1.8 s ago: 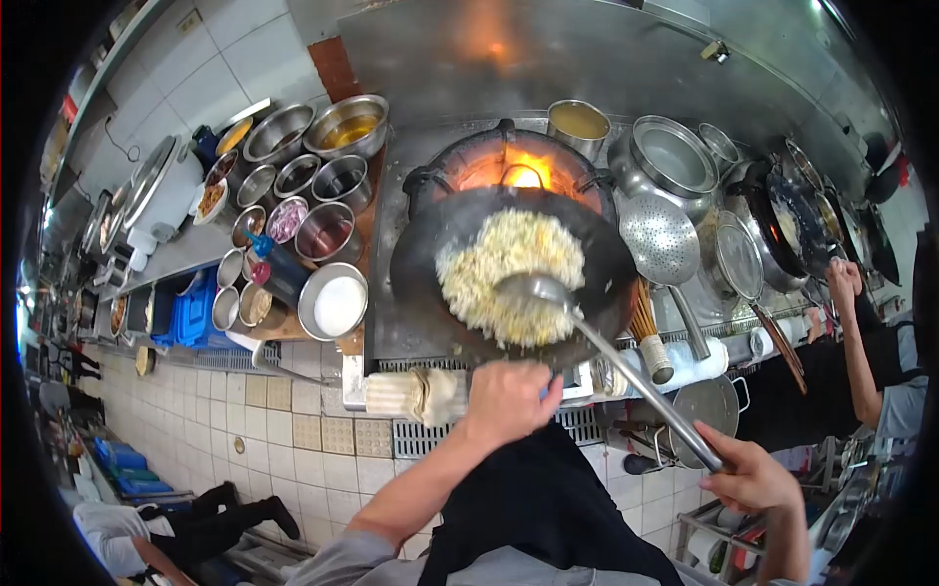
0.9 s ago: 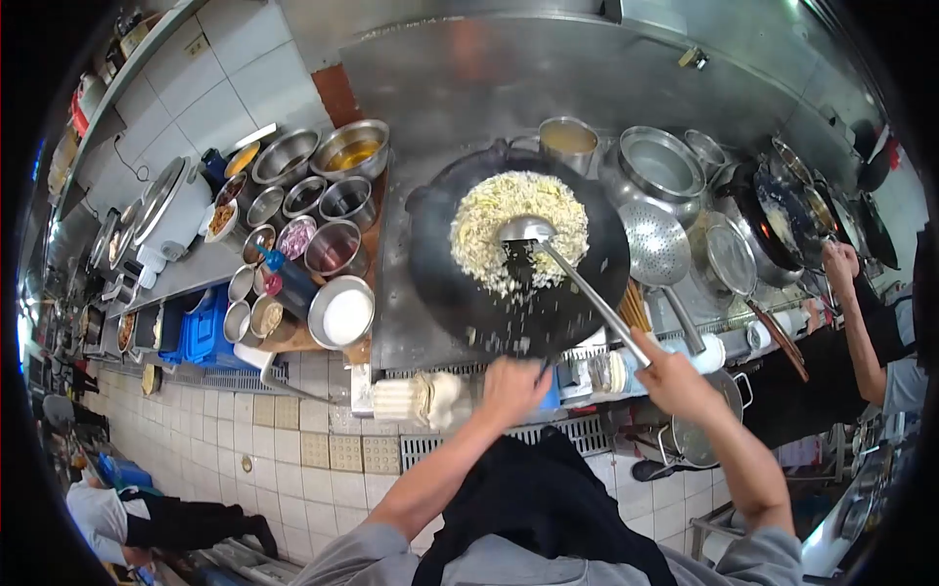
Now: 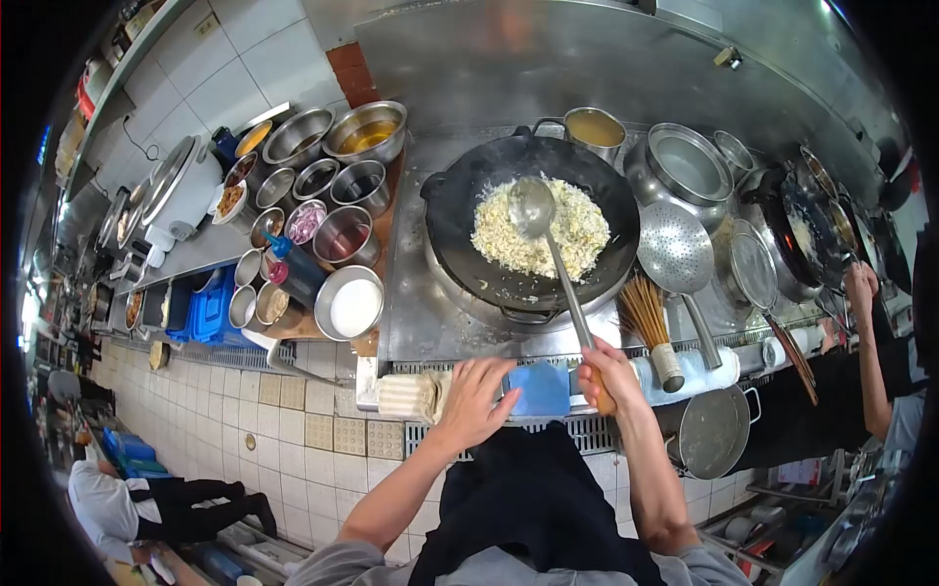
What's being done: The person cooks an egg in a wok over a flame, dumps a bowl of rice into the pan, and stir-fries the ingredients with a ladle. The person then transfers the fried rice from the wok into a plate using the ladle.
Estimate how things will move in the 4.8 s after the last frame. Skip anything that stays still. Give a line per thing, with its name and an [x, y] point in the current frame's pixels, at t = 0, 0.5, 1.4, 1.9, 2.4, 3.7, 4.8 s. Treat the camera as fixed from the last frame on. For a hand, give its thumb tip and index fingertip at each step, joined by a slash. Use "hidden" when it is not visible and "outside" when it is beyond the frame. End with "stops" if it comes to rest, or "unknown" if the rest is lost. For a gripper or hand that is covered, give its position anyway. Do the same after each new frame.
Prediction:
long metal ladle: [565, 281] [509, 223] [410, 162] [572, 239] [567, 293] [596, 305] [591, 329]
dark sauce squeeze bottle with pink cap: [295, 284] [295, 284] [295, 284] [292, 285] [284, 299] [409, 307] [391, 263]
left hand: [516, 393]/[512, 366] [440, 483]/[437, 479] [349, 415]/[342, 404] [306, 287]/[281, 284] [298, 291]/[275, 295] [398, 327]/[393, 294] [391, 290]/[377, 253]
right hand: [584, 354]/[580, 335] [535, 326]/[543, 285] [454, 197]/[433, 195] [564, 319]/[579, 291] [565, 386]/[575, 354] [632, 387]/[633, 352] [636, 432]/[642, 387]

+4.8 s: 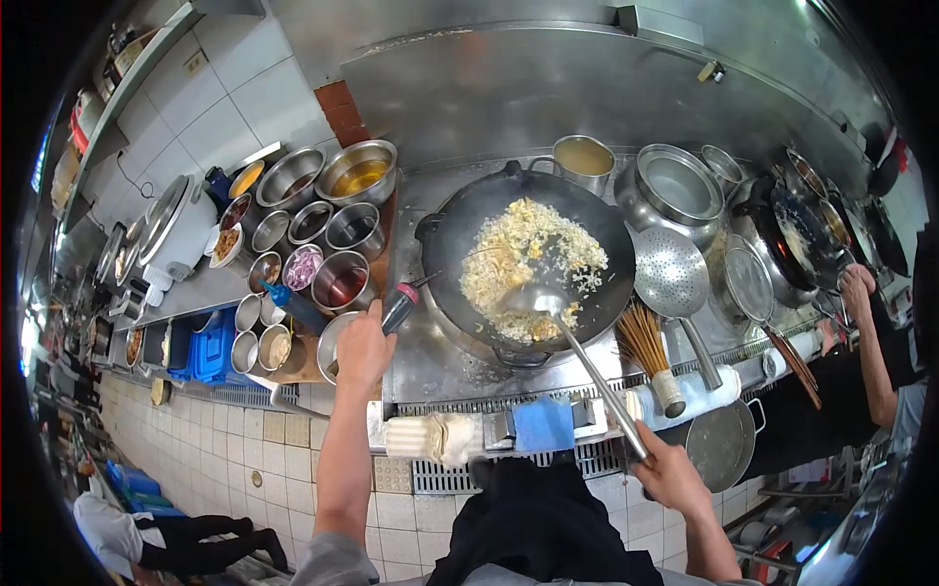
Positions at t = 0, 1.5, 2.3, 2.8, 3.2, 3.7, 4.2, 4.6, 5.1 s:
black wok: [528, 261] [528, 261] [527, 262] [534, 274] [536, 321] [535, 274] [535, 264] stops
long metal ladle: [590, 368] [604, 368] [569, 335] [624, 359] [633, 402] [642, 308] [596, 326] [572, 317] [602, 305]
dark sauce squeeze bottle with pink cap: [390, 315] [290, 333] stops
left hand: [391, 339]/[376, 303] [305, 328]/[279, 329] [550, 363]/[534, 366] [570, 380]/[551, 394] [572, 406]/[548, 421] [560, 376]/[540, 388] [548, 364]/[539, 350] [469, 446]/[446, 411] [451, 436]/[443, 417]
right hand: [639, 463]/[642, 420] [667, 483]/[673, 435] [633, 401]/[624, 362] [692, 432]/[686, 387] [731, 480]/[716, 438] [689, 427]/[687, 381] [610, 406]/[610, 373] [590, 380]/[586, 356] [608, 376]/[614, 347]

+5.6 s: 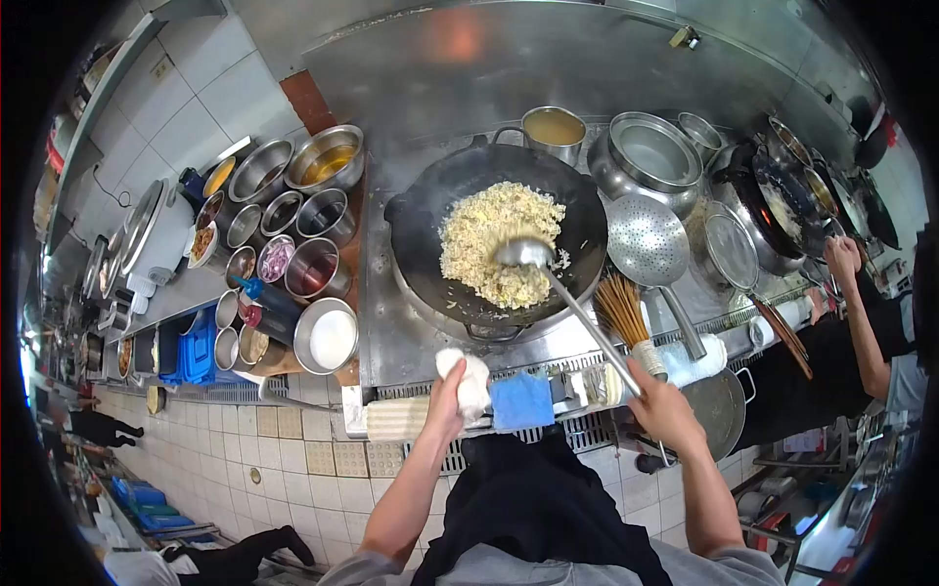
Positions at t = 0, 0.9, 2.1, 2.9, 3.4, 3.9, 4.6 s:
black wok: [499, 236] [499, 236] [502, 257] [499, 238] stops
long metal ladle: [584, 319] [562, 305] [581, 334] [571, 292] [544, 288] [534, 325] [595, 287]
white cloth: [467, 381] [473, 340] [496, 361] [471, 383] [463, 446] [466, 447] [475, 448]
left hand: [459, 361]/[474, 364] [451, 317]/[476, 325] [497, 348]/[503, 349] [475, 363]/[482, 367] [460, 429]/[478, 426] [468, 435]/[475, 427] [476, 438]/[482, 431]
right hand: [634, 399]/[633, 362] [605, 380]/[601, 342] [645, 415]/[641, 370] [566, 368]/[580, 334] [560, 361]/[563, 328] [578, 406]/[568, 378] [620, 337]/[611, 325]

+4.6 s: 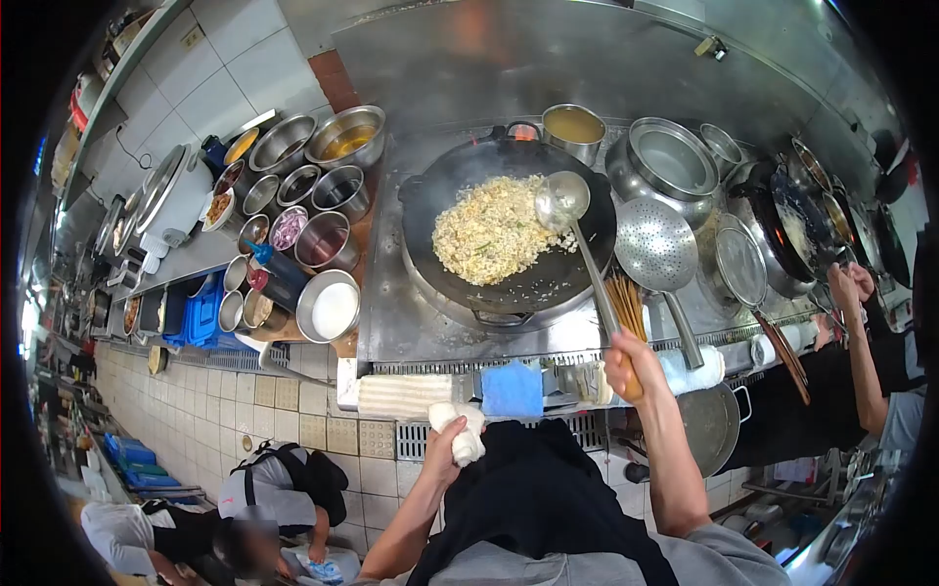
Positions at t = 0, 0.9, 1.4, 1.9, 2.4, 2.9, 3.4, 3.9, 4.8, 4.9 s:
black wok: [509, 227] [509, 227] [504, 266] [514, 267] [511, 268] [506, 224] [505, 222] [505, 225] [506, 269] [508, 248]
long metal ladle: [596, 281] [585, 296] [575, 369] [578, 333] [580, 306] [561, 268] [542, 256] [533, 273] [568, 313] [572, 353]
white cloth: [461, 431] [480, 336] [496, 381] [490, 387] [490, 408] [486, 320] [488, 320] [489, 321] [481, 402] [482, 362]
left hand: [462, 420]/[469, 415] [460, 311]/[488, 322] [498, 359]/[502, 361] [493, 377]/[500, 374] [496, 385]/[500, 376] [489, 306]/[494, 308] [487, 296]/[492, 303] [493, 302]/[496, 307] [486, 393]/[488, 383] [487, 350]/[489, 349]
right hand: [615, 334]/[609, 321] [635, 380]/[636, 341] [655, 473]/[651, 419] [637, 443]/[640, 391] [628, 407]/[632, 362] [583, 343]/[587, 306] [565, 327]/[570, 290] [568, 341]/[569, 303] [617, 428]/[623, 376] [629, 463]/[633, 408]

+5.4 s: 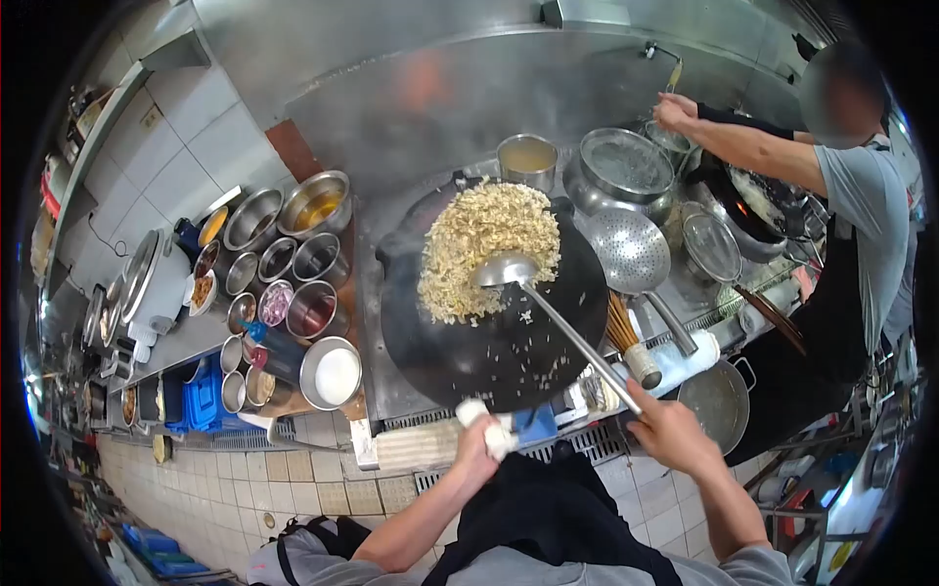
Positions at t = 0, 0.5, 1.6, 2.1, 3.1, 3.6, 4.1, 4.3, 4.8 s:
black wok: [494, 300] [483, 264] stops
long metal ladle: [572, 334] [584, 306] [522, 312] [522, 312] [548, 336] [529, 350] [570, 323] [571, 350] [551, 298]
white cloth: [490, 429] [480, 360] [477, 465] [477, 465] [470, 465] [475, 471] stops
left hand: [492, 410]/[495, 402] [481, 346]/[482, 348] [484, 450]/[481, 446] [485, 451]/[478, 447] [476, 453]/[468, 448] [481, 457]/[474, 451] stops
right hand: [638, 424]/[637, 381] [594, 391]/[606, 352] [552, 368]/[545, 354] [548, 376]/[545, 349] [582, 404]/[576, 385] [574, 418]/[569, 410] [600, 382]/[592, 365] [621, 414]/[605, 395] [585, 379]/[582, 347]

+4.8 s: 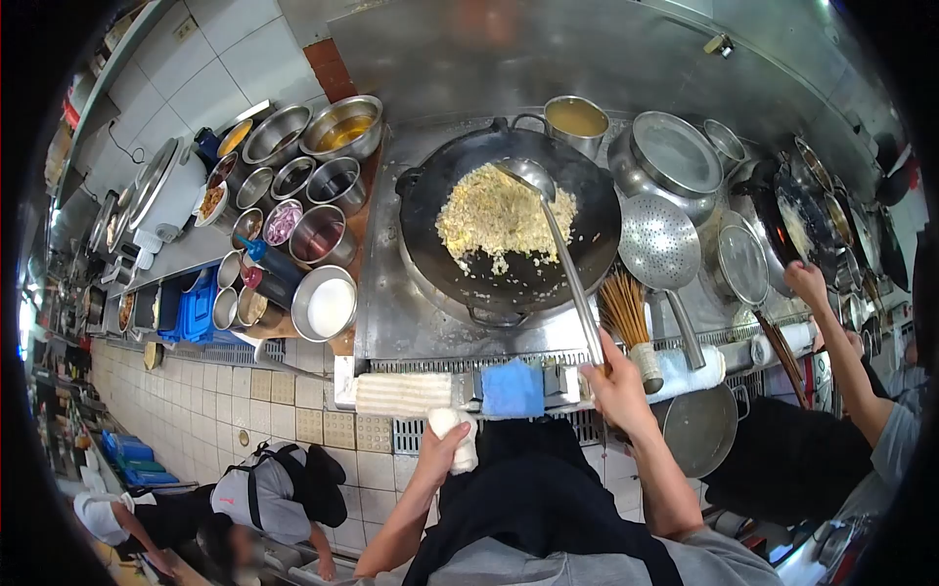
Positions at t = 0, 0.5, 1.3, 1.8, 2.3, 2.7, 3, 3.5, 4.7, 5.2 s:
long metal ladle: [571, 274] [562, 265] [656, 157] [691, 199] [588, 244] [582, 303] [520, 270] [581, 356] [594, 308] [585, 302]
white cloth: [456, 437] [446, 441] [427, 473] [453, 427] [482, 333] [485, 324] [484, 323] [495, 337] [485, 318] [488, 320]
left hand: [465, 424]/[458, 415] [454, 431]/[449, 423] [432, 455]/[425, 449] [465, 417]/[454, 404] [470, 306]/[494, 320] [478, 297]/[489, 310] [482, 294]/[491, 306] [499, 324]/[506, 327] [490, 308]/[492, 307] [485, 292]/[492, 301]
right hand: [586, 370]/[592, 334] [583, 367]/[594, 334] [649, 194]/[652, 184] [681, 245]/[683, 238] [589, 314]/[601, 287] [621, 392]/[624, 350] [552, 356]/[558, 312] [652, 447]/[649, 399] [639, 397]/[633, 345] [619, 382]/[621, 336]

